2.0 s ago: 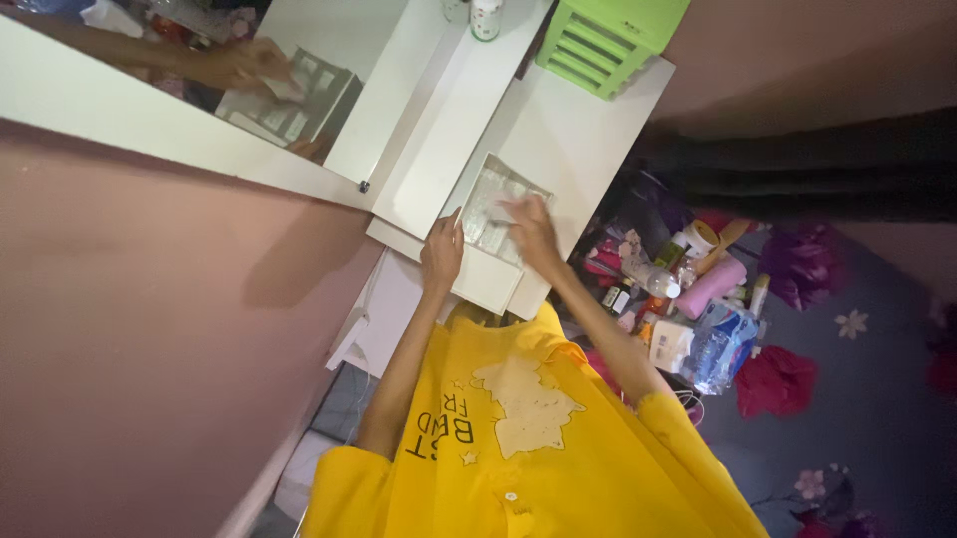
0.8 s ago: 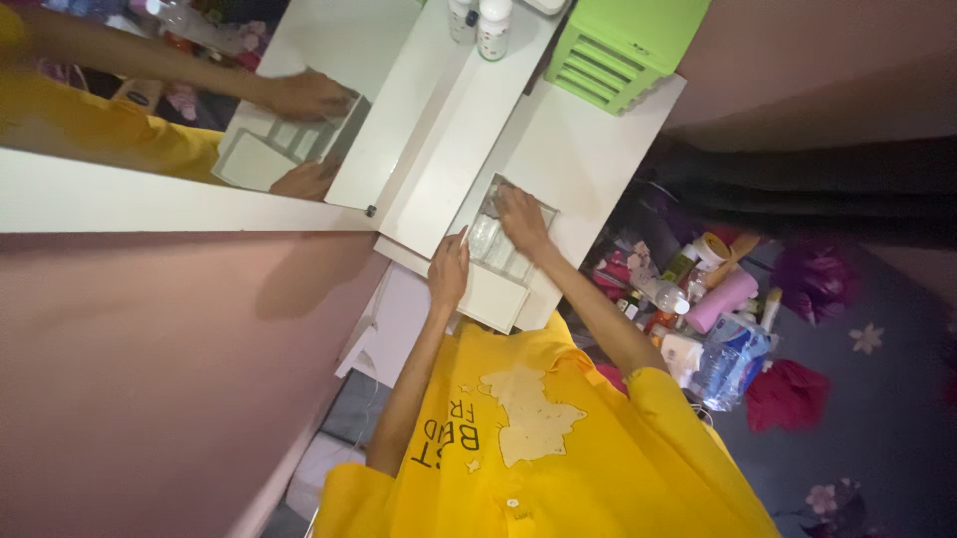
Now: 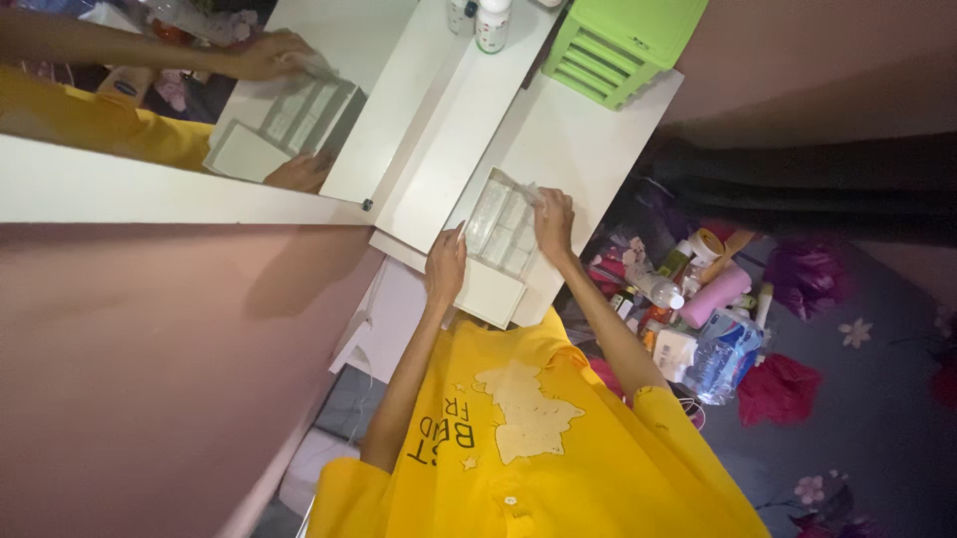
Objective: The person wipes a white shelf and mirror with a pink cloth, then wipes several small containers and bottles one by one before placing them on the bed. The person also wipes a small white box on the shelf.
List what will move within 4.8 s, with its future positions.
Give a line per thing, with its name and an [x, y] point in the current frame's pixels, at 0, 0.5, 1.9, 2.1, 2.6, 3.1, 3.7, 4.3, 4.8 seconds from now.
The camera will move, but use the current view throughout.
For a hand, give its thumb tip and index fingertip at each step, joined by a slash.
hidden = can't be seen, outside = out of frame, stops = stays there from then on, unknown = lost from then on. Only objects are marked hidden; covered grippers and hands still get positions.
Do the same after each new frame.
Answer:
pale pink cloth: [531, 194] [505, 224] [526, 210] [521, 205] [485, 224] [481, 221] [489, 178] [512, 169] [474, 202]
right hand: [534, 194]/[534, 178] [503, 219]/[492, 213] [526, 207]/[515, 204] [523, 203]/[517, 187] [493, 218]/[477, 213] [484, 196]/[481, 190] [492, 177]/[483, 164] [524, 159]/[508, 141] [481, 210]/[461, 195]

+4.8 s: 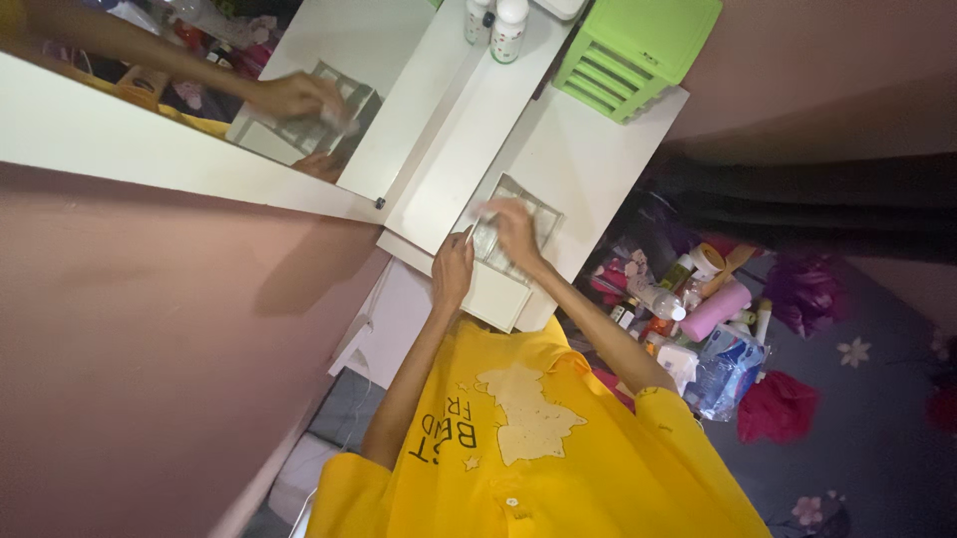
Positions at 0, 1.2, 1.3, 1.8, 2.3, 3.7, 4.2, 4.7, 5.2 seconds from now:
pale pink cloth: [481, 209] [511, 167] [513, 187] [482, 243] [509, 260] [508, 210] [494, 228] [478, 218] [532, 193]
right hand: [489, 218]/[469, 202] [523, 182]/[508, 161] [520, 194]/[506, 181] [486, 240]/[469, 237] [514, 259]/[495, 249] [511, 215]/[491, 209] [498, 229]/[478, 224] [484, 219]/[464, 210] [542, 200]/[522, 172]

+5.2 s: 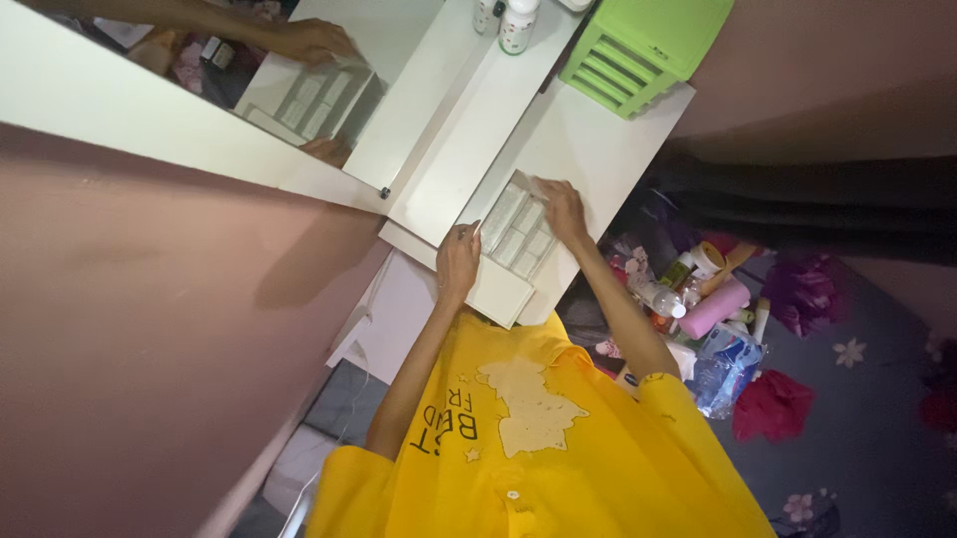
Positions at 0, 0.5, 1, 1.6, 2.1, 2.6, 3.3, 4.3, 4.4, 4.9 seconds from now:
pale pink cloth: [537, 187] [548, 172] [539, 192] [549, 194] [556, 199] [532, 205] [512, 200] [526, 237] [518, 237] [505, 227]
right hand: [547, 194]/[527, 165] [546, 168]/[538, 144] [539, 193]/[532, 172] [534, 180]/[532, 165] [552, 201]/[548, 186] [523, 216]/[517, 210] [501, 212]/[493, 200] [529, 237]/[516, 225] [526, 238]/[510, 222] [509, 227]/[497, 211]

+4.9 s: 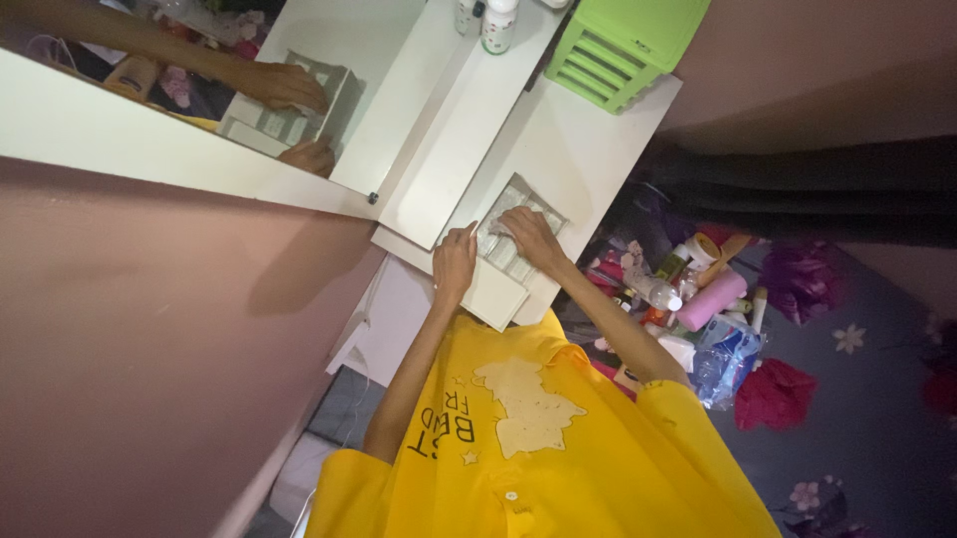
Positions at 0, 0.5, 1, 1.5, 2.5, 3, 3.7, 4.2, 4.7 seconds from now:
pale pink cloth: [498, 226] [531, 219] [530, 202] [553, 229] [546, 191] [534, 191] [513, 171] [507, 178] [528, 167]
right hand: [502, 226]/[489, 210] [525, 228]/[515, 213] [527, 208]/[523, 189] [557, 233]/[549, 219] [547, 180]/[537, 162] [540, 188]/[527, 169] [501, 170]/[496, 149] [498, 182]/[492, 167] [521, 183]/[505, 168]

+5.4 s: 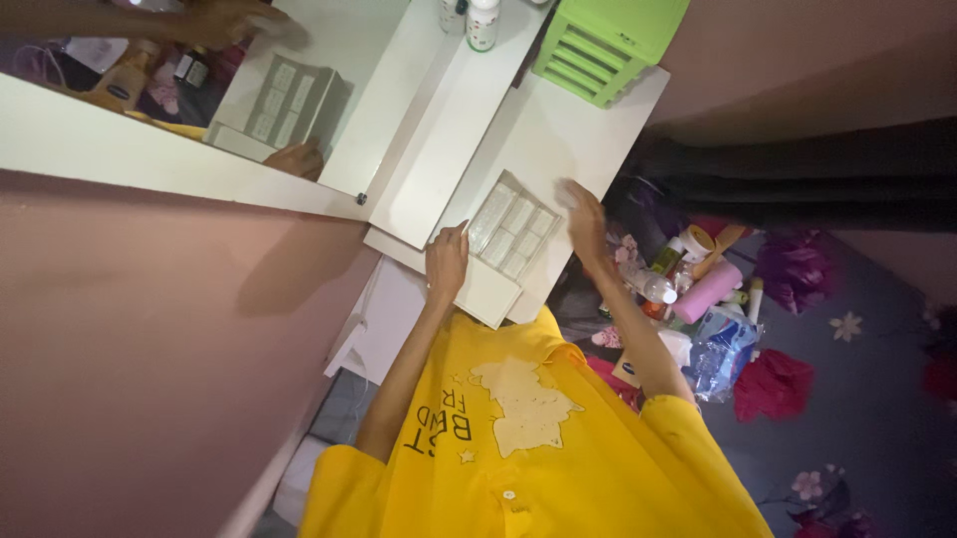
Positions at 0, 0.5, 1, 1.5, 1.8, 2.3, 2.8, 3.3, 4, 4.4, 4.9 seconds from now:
pale pink cloth: [565, 193] [491, 183] [554, 205] [502, 173] [536, 197] [555, 202] [482, 233] [578, 226] [545, 241] [532, 241] [520, 242]
white compartment organizer box: [504, 250] [501, 248] [503, 250] [500, 253] [501, 254] [502, 254] [500, 252] [519, 242] [515, 199] [507, 198] [501, 192]
left hand: [470, 226]/[469, 211] [469, 225]/[469, 210] [468, 226]/[468, 213] [473, 223]/[470, 208] [475, 224]/[474, 210] [474, 223]/[472, 209] [473, 225]/[472, 211] [480, 219]/[482, 209] [469, 189]/[467, 182] [468, 201]/[448, 181] [487, 180]/[471, 171]
right hand: [570, 198]/[559, 174] [506, 195]/[488, 163] [563, 215]/[555, 184] [515, 184]/[495, 150] [549, 214]/[524, 180] [565, 210]/[548, 185] [485, 239]/[468, 223] [585, 214]/[580, 206] [546, 222]/[549, 209] [536, 228]/[540, 218] [519, 231]/[525, 216]

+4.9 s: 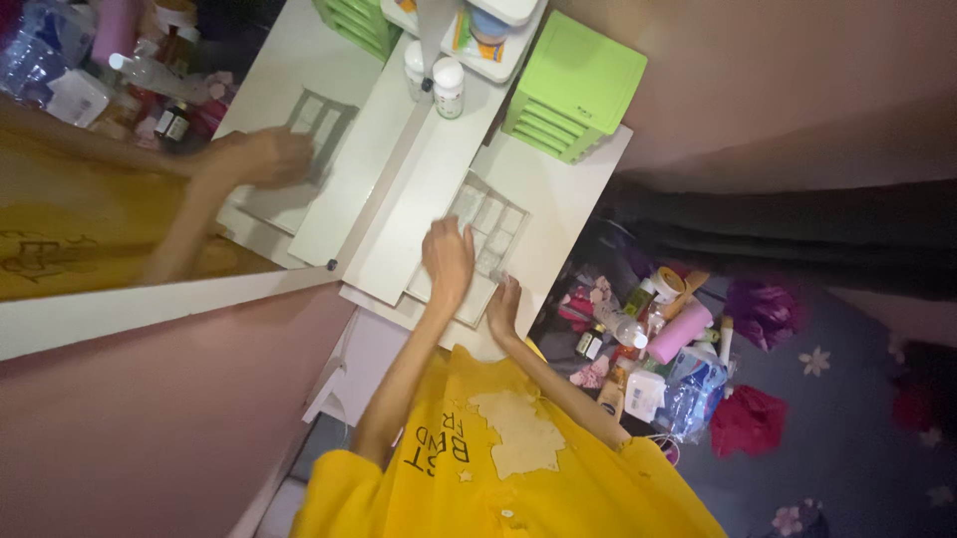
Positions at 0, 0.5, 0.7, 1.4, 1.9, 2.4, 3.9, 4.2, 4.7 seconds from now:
pale pink cloth: [502, 279] [552, 262] [553, 261] [495, 231] [541, 217] [517, 231] [563, 247] [532, 241] [574, 238]
white dotted bottle with green base: [449, 88] [450, 79] [464, 88] [480, 225] [486, 266] [492, 282] [493, 275] [502, 276] [489, 260]
left hand: [468, 222]/[453, 213] [472, 83]/[439, 45] [476, 84]/[455, 53] [465, 185]/[486, 169] [487, 228]/[500, 214] [493, 234]/[511, 238] [501, 274]/[505, 234] [510, 290]/[509, 241] [499, 264]/[491, 216]
right hand: [501, 269]/[506, 255] [563, 243]/[565, 234] [562, 248]/[560, 239] [508, 255]/[483, 231] [548, 239]/[542, 214] [506, 235]/[507, 216] [574, 248]/[566, 228] [540, 249]/[531, 230] [577, 231]/[567, 214]

